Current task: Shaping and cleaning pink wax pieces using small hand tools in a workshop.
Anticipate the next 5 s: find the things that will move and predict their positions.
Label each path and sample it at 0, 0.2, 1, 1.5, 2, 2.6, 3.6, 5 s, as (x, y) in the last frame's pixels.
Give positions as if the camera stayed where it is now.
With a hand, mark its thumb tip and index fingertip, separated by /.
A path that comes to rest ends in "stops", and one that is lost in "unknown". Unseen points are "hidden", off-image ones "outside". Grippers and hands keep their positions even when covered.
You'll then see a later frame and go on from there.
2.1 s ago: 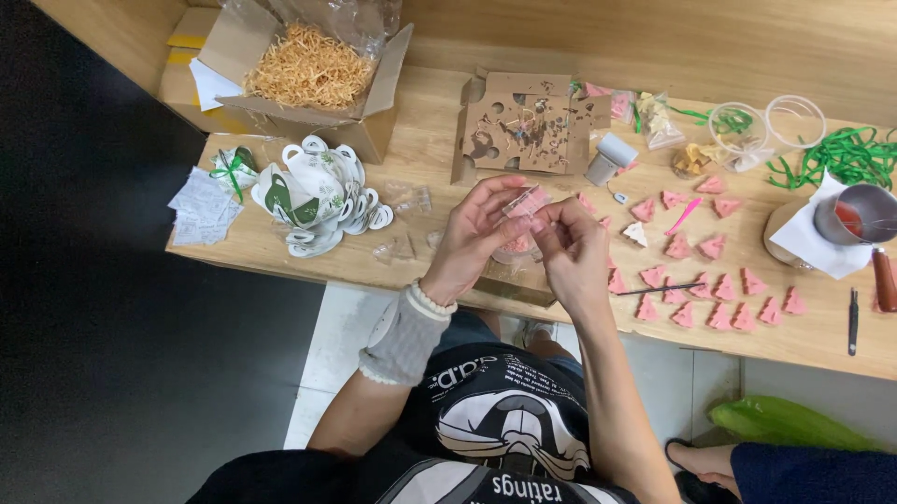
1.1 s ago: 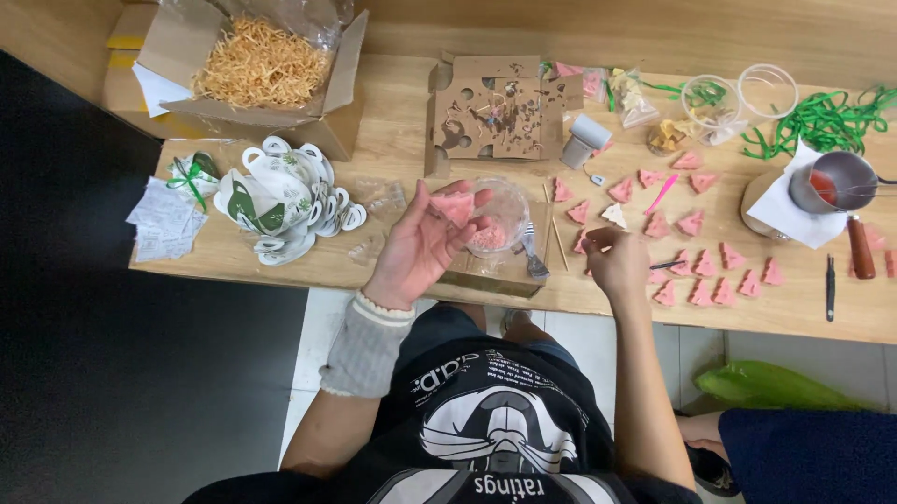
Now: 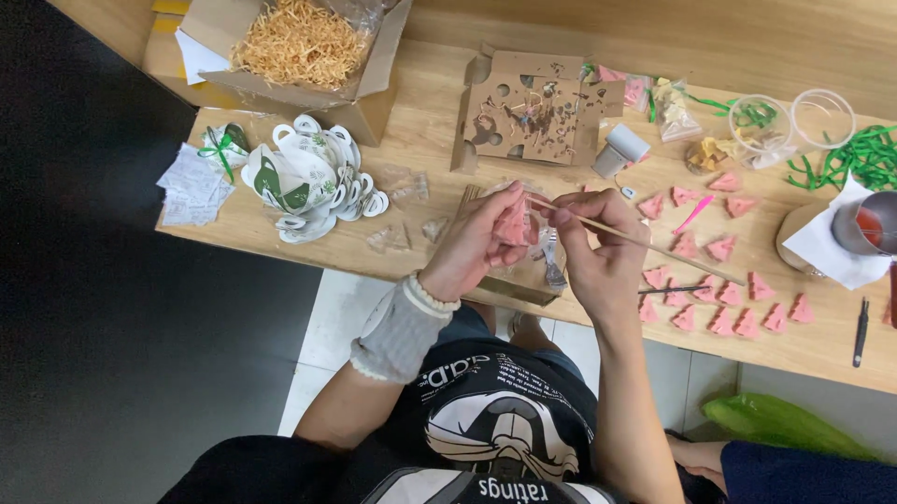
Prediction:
pink tree-shaped wax piece: (514, 225) (514, 228) (515, 227) (518, 230) (518, 226) (519, 227) (517, 225) (524, 248)
wooden skewer: (634, 241) (629, 254) (643, 246) (639, 260) (648, 243) (642, 261) (653, 260) (691, 263)
left hand: (512, 185)/(531, 213) (512, 186)/(544, 209) (515, 186)/(551, 211) (521, 191)/(553, 213) (518, 185)/(555, 210) (522, 187)/(557, 209) (519, 184)/(557, 200) (541, 238)/(544, 218)
right hand: (561, 212)/(569, 219) (558, 219)/(564, 228) (571, 228)/(576, 235) (568, 229)/(573, 237) (568, 235)/(575, 239) (565, 236)/(572, 242) (570, 235)/(575, 242) (646, 235)/(649, 242)

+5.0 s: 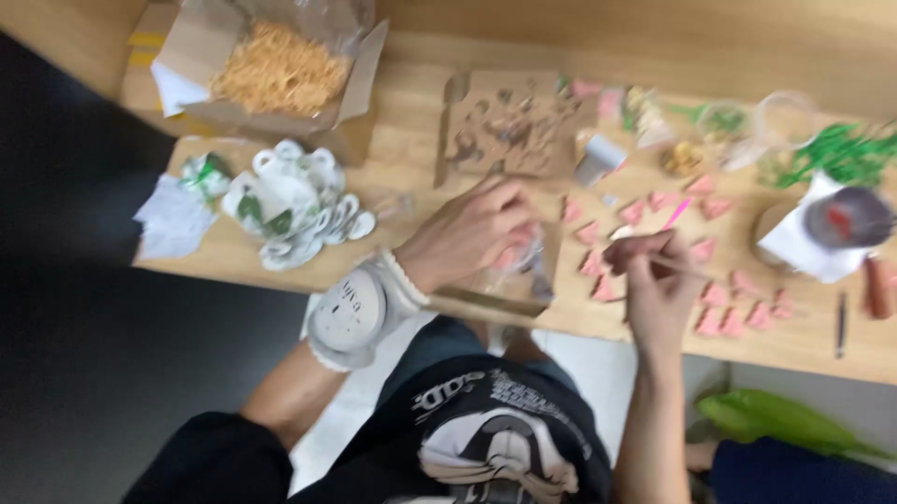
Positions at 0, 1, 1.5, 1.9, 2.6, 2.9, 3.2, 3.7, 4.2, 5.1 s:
pink tree-shaped wax piece: (510, 252) (495, 212) (502, 209) (505, 208) (506, 209) (508, 209) (508, 210) (519, 213) (514, 221) (524, 219)
clear plastic tree mold: hidden (494, 211) (498, 208) (501, 208) (502, 208) (503, 208) (490, 204) (450, 202) (426, 205) (434, 202)
left hand: (527, 242)/(529, 223) (485, 203)/(504, 188) (506, 221)/(514, 196) (506, 221)/(513, 195) (509, 222)/(514, 199) (510, 220)/(514, 195) (499, 218)/(501, 191) (438, 200)/(452, 168) (425, 202)/(428, 184) (489, 201)/(530, 231)
right hand: (628, 238)/(631, 245) (507, 228)/(513, 219) (508, 222)/(521, 220) (511, 223)/(524, 222) (516, 223)/(526, 222) (515, 223)/(529, 220) (519, 221)/(530, 219) (533, 225)/(540, 221) (530, 233)/(531, 225) (551, 230)/(553, 224)

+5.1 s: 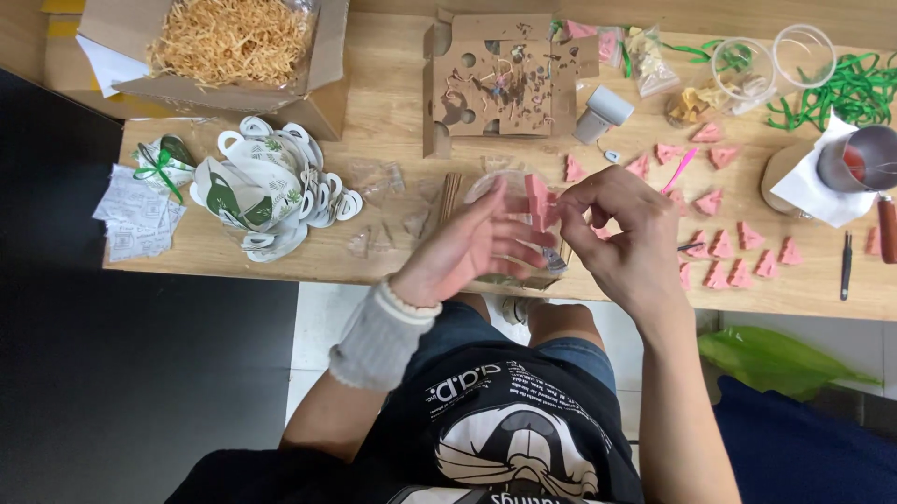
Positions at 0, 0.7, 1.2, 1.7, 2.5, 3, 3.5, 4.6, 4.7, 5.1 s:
pink tree-shaped wax piece: (537, 202) (514, 200) (487, 200) (502, 201) (511, 201) (513, 204) (512, 202) (513, 202) (513, 198) (507, 189)
dark plastic fork: (552, 258) (549, 243) (547, 236) (595, 208) (551, 200) (557, 187) (562, 179) (563, 178) (566, 174) (546, 201)
left hand: (495, 183)/(542, 212) (488, 186)/(529, 180) (470, 214)/(488, 179) (496, 226)/(508, 173) (505, 232)/(515, 168) (507, 231)/(516, 160) (506, 229)/(514, 153) (505, 227)/(514, 152) (505, 221)/(514, 152) (500, 223)/(504, 141)
right hand: (569, 213)/(571, 205) (535, 209)/(539, 197) (550, 241)/(583, 259) (633, 217)/(629, 211) (592, 197)/(596, 192) (603, 185)/(603, 182) (606, 182)/(607, 182) (609, 177)/(608, 175) (611, 176)/(612, 175) (592, 204)/(591, 202)

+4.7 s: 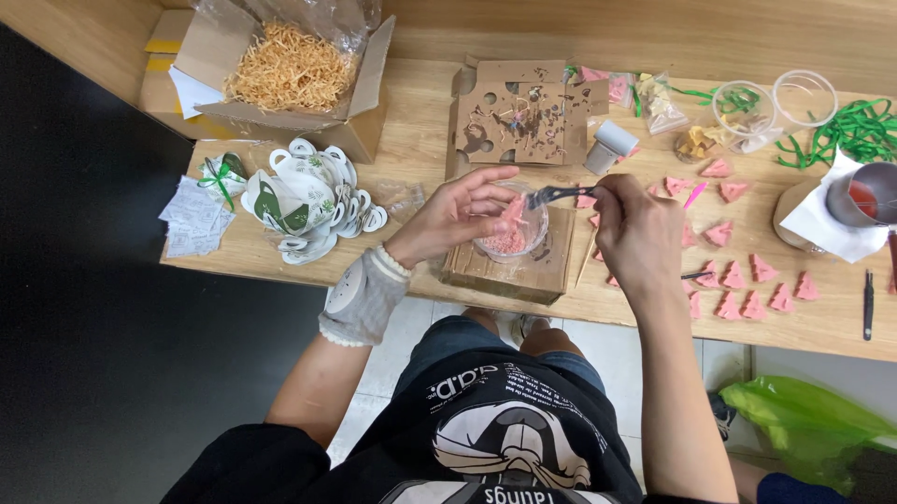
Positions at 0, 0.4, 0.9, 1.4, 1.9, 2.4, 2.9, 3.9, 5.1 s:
pink tree-shaped wax piece: (513, 210) (508, 202) (508, 201) (506, 204) (505, 197) (510, 197) (506, 203) (502, 202) (487, 203)
dark plastic fork: (563, 193) (544, 217) (543, 218) (552, 210) (558, 208) (544, 212) (557, 201) (554, 210) (532, 248)
left hand: (505, 229)/(515, 171) (500, 230)/(506, 162) (501, 230)/(502, 156) (499, 228)/(499, 152) (490, 191)/(515, 181) (510, 209)/(524, 190) (505, 207)/(510, 212) (504, 205)/(516, 199) (489, 210)/(496, 179)
right hand: (600, 191)/(602, 191) (583, 216)/(583, 215) (579, 214)/(577, 212) (588, 206)/(587, 207) (594, 204)/(595, 205) (579, 206)/(581, 205) (596, 199)/(596, 196) (591, 208)/(590, 205) (535, 257)/(549, 246)

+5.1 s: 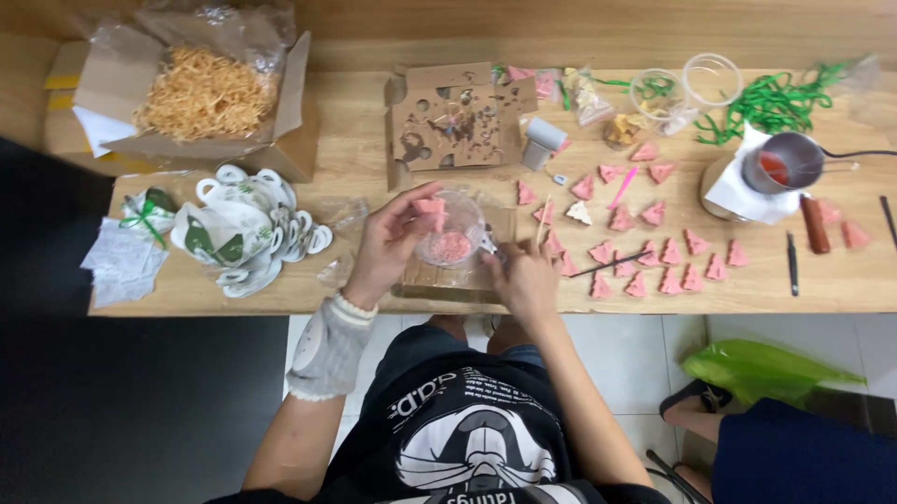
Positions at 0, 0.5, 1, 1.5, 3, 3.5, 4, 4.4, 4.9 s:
pink tree-shaped wax piece: (430, 211) (482, 193) (669, 162) (733, 143) (765, 126) (770, 123) (757, 128) (702, 135) (629, 139)
clear plastic cup: (451, 231) (541, 216) outside outside outside outside outside outside (813, 90)
pink wax shavings: (448, 248) (533, 237) hidden hidden (771, 168) stops
left hand: (434, 218)/(437, 187) (475, 198)/(487, 167) (666, 154)/(674, 147) (738, 132)/(731, 130) (763, 113)/(766, 116) (771, 111)/(774, 116) (761, 115)/(759, 119) (703, 126)/(703, 128) (623, 134)/(626, 132)
right hand: (489, 257)/(503, 245) (506, 261)/(553, 203) (887, 201)/outside (833, 158)/(823, 120) (855, 177)/(871, 121) (859, 173)/(881, 118) (866, 167)/outside (809, 164)/(860, 112) (702, 174)/(735, 112)

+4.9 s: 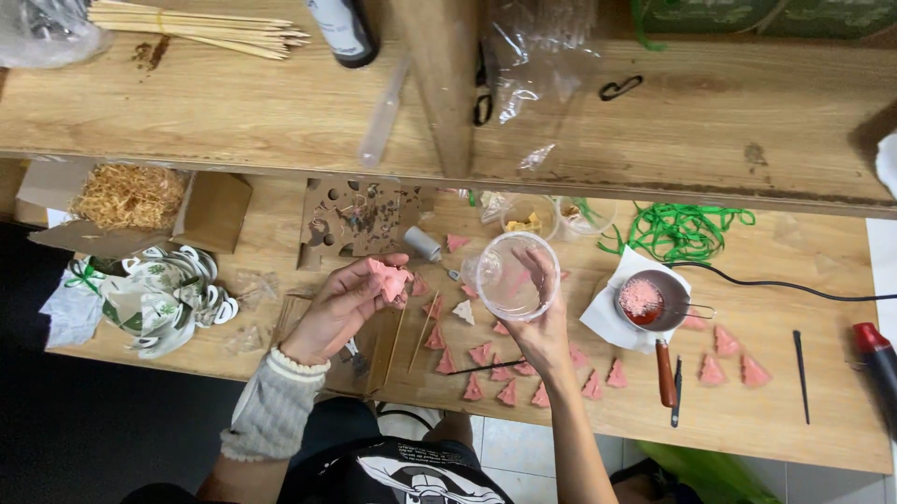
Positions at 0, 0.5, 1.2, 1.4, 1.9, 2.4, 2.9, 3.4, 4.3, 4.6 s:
pink tree-shaped wax piece: (390, 279) (268, 252) (183, 349) (182, 357) (177, 356) (211, 339) (208, 335) (204, 336) (196, 359) (198, 356)
clear plastic cup: (513, 277) (386, 302) (261, 270) (278, 248) (226, 345) (234, 356) stops
thin black brush: (486, 367) (486, 367) (486, 367) (486, 367) (486, 367) (486, 367) (486, 367) (492, 354) (281, 363) (286, 355)
left hand: (374, 277)/(396, 267) (251, 246)/(285, 242) (159, 353)/(196, 325) (158, 361)/(193, 333) (153, 361)/(187, 336) (195, 343)/(227, 322) (189, 338)/(219, 310) (168, 326)/(214, 312) (212, 382)/(195, 322) (212, 380)/(197, 315)
right hand: (489, 308)/(529, 249) (393, 332)/(447, 288) (307, 284)/(349, 235) (320, 263)/(342, 217) (296, 355)/(312, 302) (306, 366)/(319, 313) (451, 366)/(457, 363) (491, 360)/(481, 348) (316, 362)/(308, 359) (309, 351)/(309, 348)

